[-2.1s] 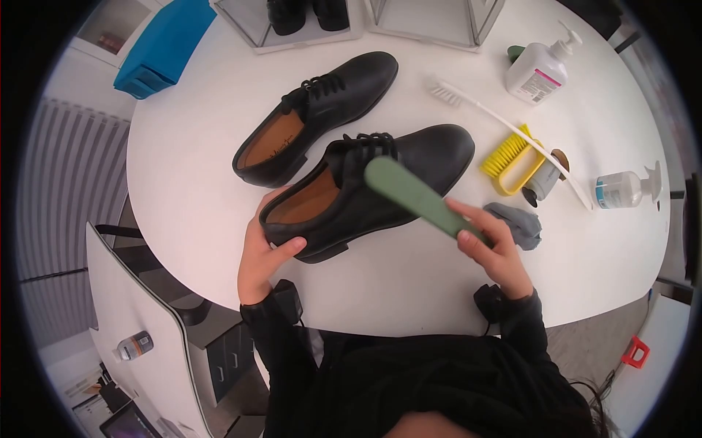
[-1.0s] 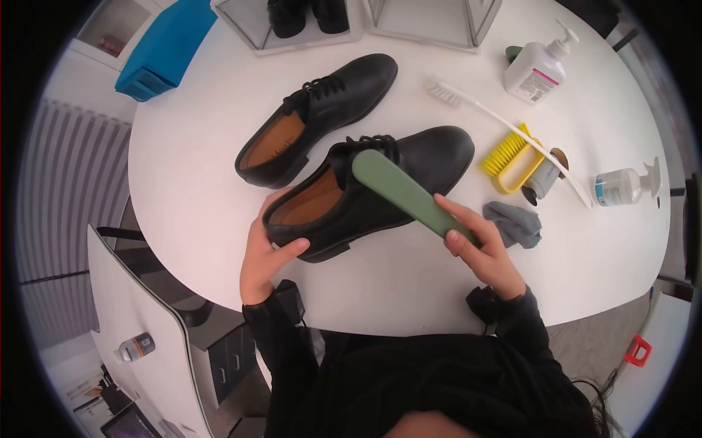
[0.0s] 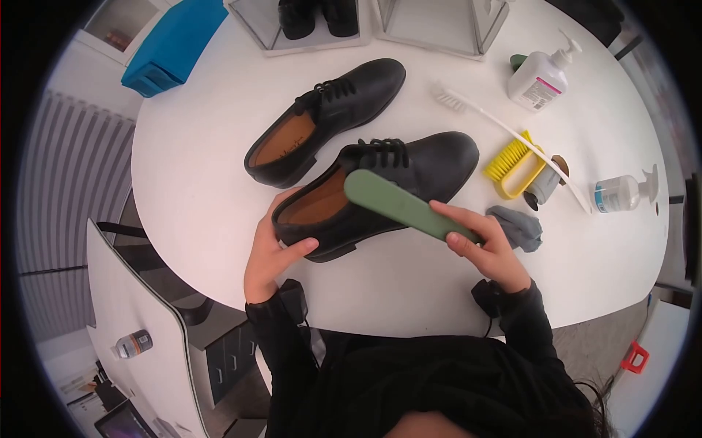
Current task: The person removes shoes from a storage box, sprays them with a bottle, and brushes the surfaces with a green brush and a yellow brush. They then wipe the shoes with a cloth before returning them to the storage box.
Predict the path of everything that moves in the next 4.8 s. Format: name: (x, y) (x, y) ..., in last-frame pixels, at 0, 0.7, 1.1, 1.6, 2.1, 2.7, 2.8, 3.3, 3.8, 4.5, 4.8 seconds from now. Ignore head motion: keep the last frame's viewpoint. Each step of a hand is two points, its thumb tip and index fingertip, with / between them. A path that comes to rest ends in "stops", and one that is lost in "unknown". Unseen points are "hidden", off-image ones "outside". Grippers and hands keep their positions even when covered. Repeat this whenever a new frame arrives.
green long-handled brush: (410, 208) (401, 237) (471, 203) (476, 206) (412, 256) (490, 214) (508, 199) (509, 199) (496, 219) (505, 199) (484, 217)
right hand: (449, 236)/(431, 204) (439, 256)/(418, 226) (499, 234)/(488, 204) (502, 233)/(493, 203) (449, 270)/(428, 247) (517, 239)/(509, 214) (530, 227)/(524, 203) (530, 232)/(524, 207) (523, 239)/(514, 214) (522, 238)/(515, 212) (511, 247)/(501, 221)

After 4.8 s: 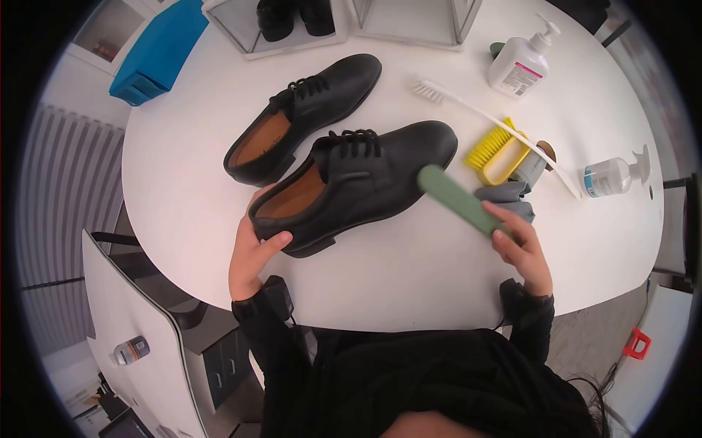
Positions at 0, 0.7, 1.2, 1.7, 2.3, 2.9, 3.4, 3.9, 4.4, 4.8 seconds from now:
black leather lace-up shoe: (354, 185) (346, 192) (336, 202) (340, 205) (344, 204) (351, 206) (357, 204) stops
green long-handled brush: (465, 205) (375, 243) (330, 259) (328, 267) (339, 263) (353, 269) (436, 249) (425, 230) (419, 214) (465, 178)
left hand: (292, 235)/(278, 187) (270, 224)/(278, 188) (256, 232)/(287, 197) (262, 232)/(290, 201) (261, 237)/(290, 201) (258, 237)/(291, 200) (286, 259)/(295, 199) (310, 274)/(299, 200) unknown
right hand: (495, 235)/(484, 209) (411, 263)/(393, 239) (369, 271)/(349, 252) (368, 277)/(351, 262) (383, 271)/(365, 257) (392, 273)/(373, 257) (467, 258)/(461, 246) (462, 238)/(459, 230) (455, 226)/(453, 218) (492, 211)/(488, 199)

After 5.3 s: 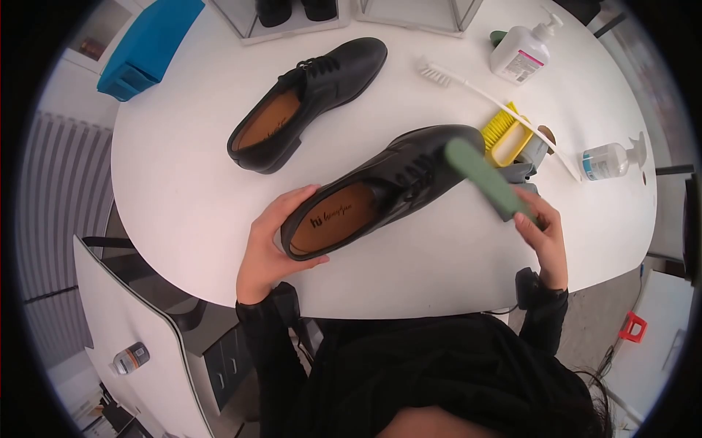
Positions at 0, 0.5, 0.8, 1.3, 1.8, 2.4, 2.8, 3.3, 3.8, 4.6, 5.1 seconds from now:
black leather lace-up shoe: (382, 191) (383, 206) (384, 208) (386, 207) (386, 210) (386, 212) (384, 215) (385, 215) (384, 216) (377, 206) (376, 183)
green long-handled brush: (490, 182) (494, 174) (490, 180) (457, 209) (488, 176) (528, 158) (465, 175) (442, 196) (413, 219) (366, 218) (498, 154)
left hand: (327, 258)/(319, 189) (320, 248)/(321, 211) (320, 249)/(323, 216) (319, 251)/(326, 220) (322, 254)/(327, 222) (320, 256)/(328, 223) (320, 256)/(319, 217) (319, 258)/(310, 215) (320, 259)/(308, 209) (327, 257)/(239, 185) (319, 246)/(293, 184)
right hand: (516, 215)/(510, 191) (521, 219)/(517, 191) (521, 227)/(518, 191) (495, 242)/(484, 211) (515, 217)/(508, 190) (555, 204)/(551, 177) (508, 207)/(495, 179) (498, 201)/(476, 183) (468, 234)/(453, 203) (412, 225)/(400, 195) (524, 176)/(522, 166)

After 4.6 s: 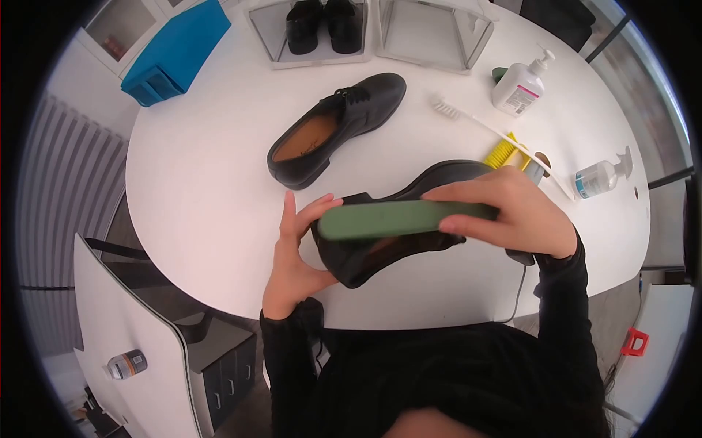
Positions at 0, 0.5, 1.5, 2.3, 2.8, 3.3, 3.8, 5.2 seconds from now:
black leather lace-up shoe: (403, 220) (401, 200) (397, 193) stops
black leather lace-up shoe: (336, 125) (336, 125) (335, 120) (408, 283) (407, 268) stops
green long-handled brush: (408, 218) (502, 175) (490, 185) (522, 194) (506, 244) (508, 246) (516, 247) (478, 240)
left hand: (359, 263)/(294, 186) (351, 253)/(332, 196) (306, 157)/(287, 133) (348, 340)/(341, 288) (355, 316)/(351, 260) (361, 323)/(346, 257) (360, 319)/(346, 258) (359, 317)/(341, 256)
right hand: (446, 222)/(435, 200) (524, 193)/(522, 185) (507, 210)/(503, 194) (541, 231)/(537, 202) (527, 269)/(519, 244) (532, 269)/(521, 250) (536, 264)/(525, 247) (506, 245)/(489, 230)

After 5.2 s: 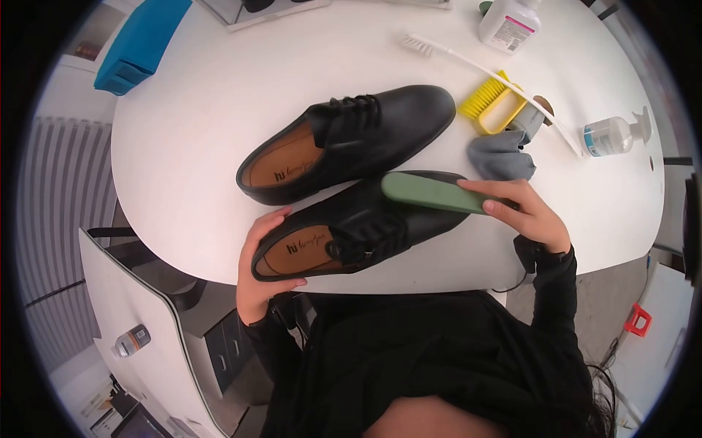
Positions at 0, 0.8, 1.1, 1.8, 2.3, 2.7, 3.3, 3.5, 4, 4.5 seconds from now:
black leather lace-up shoe: (360, 226) (357, 235) (356, 243) (354, 256) (358, 232) (357, 218) (355, 210) stops
green long-handled brush: (448, 196) (410, 202) (406, 222) (353, 222) (491, 193) (474, 200) (426, 236) (411, 242) (355, 269) (437, 209)
left hand: (309, 283)/(284, 217) (302, 278)/(276, 229) (302, 283)/(276, 246) (304, 294)/(221, 244) (309, 288)/(274, 234) (294, 285)/(263, 236) (285, 276)/(257, 232) (286, 278)/(261, 234) (294, 276)/(262, 234) (297, 280)/(266, 237)
right hand: (484, 204)/(463, 184) (457, 212)/(431, 189) (453, 228)/(420, 203) (389, 227)/(358, 208) (526, 204)/(508, 193) (506, 225)/(491, 194) (467, 254)/(451, 227) (457, 264)/(437, 237) (406, 285)/(372, 270) (477, 244)/(465, 211)

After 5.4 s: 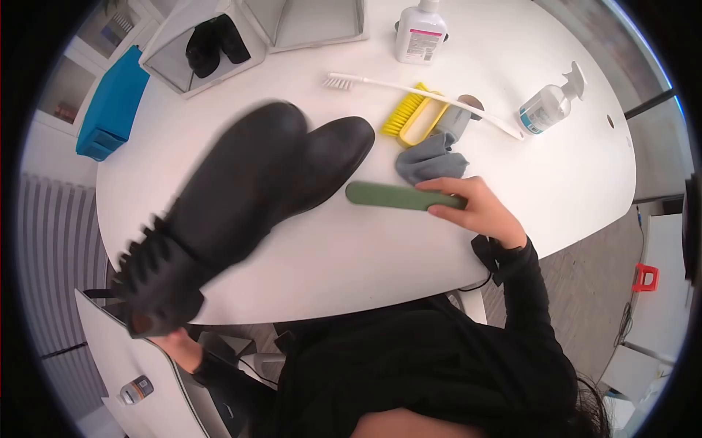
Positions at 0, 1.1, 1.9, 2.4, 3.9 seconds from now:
black leather lace-up shoe: (313, 175) (313, 175) (313, 175) (287, 180) (306, 175)
black leather lace-up shoe: (214, 214) (254, 134) stops
green long-handled brush: (408, 198) (389, 201) stops
yellow scrub brush: (415, 115) (415, 115) (412, 117) (397, 114) (408, 128)
white long-handled brush: (426, 93) (412, 88) (399, 75) stops
left hand: (173, 317)/(144, 285) (206, 190)/(190, 163) (184, 238)/(190, 194) (225, 265)/(226, 192) (256, 245)/(248, 183)
right hand: (436, 209)/(423, 187) (468, 117)/(468, 109) (442, 113)/(411, 98) (430, 114)/(398, 90) (408, 149)/(410, 124)

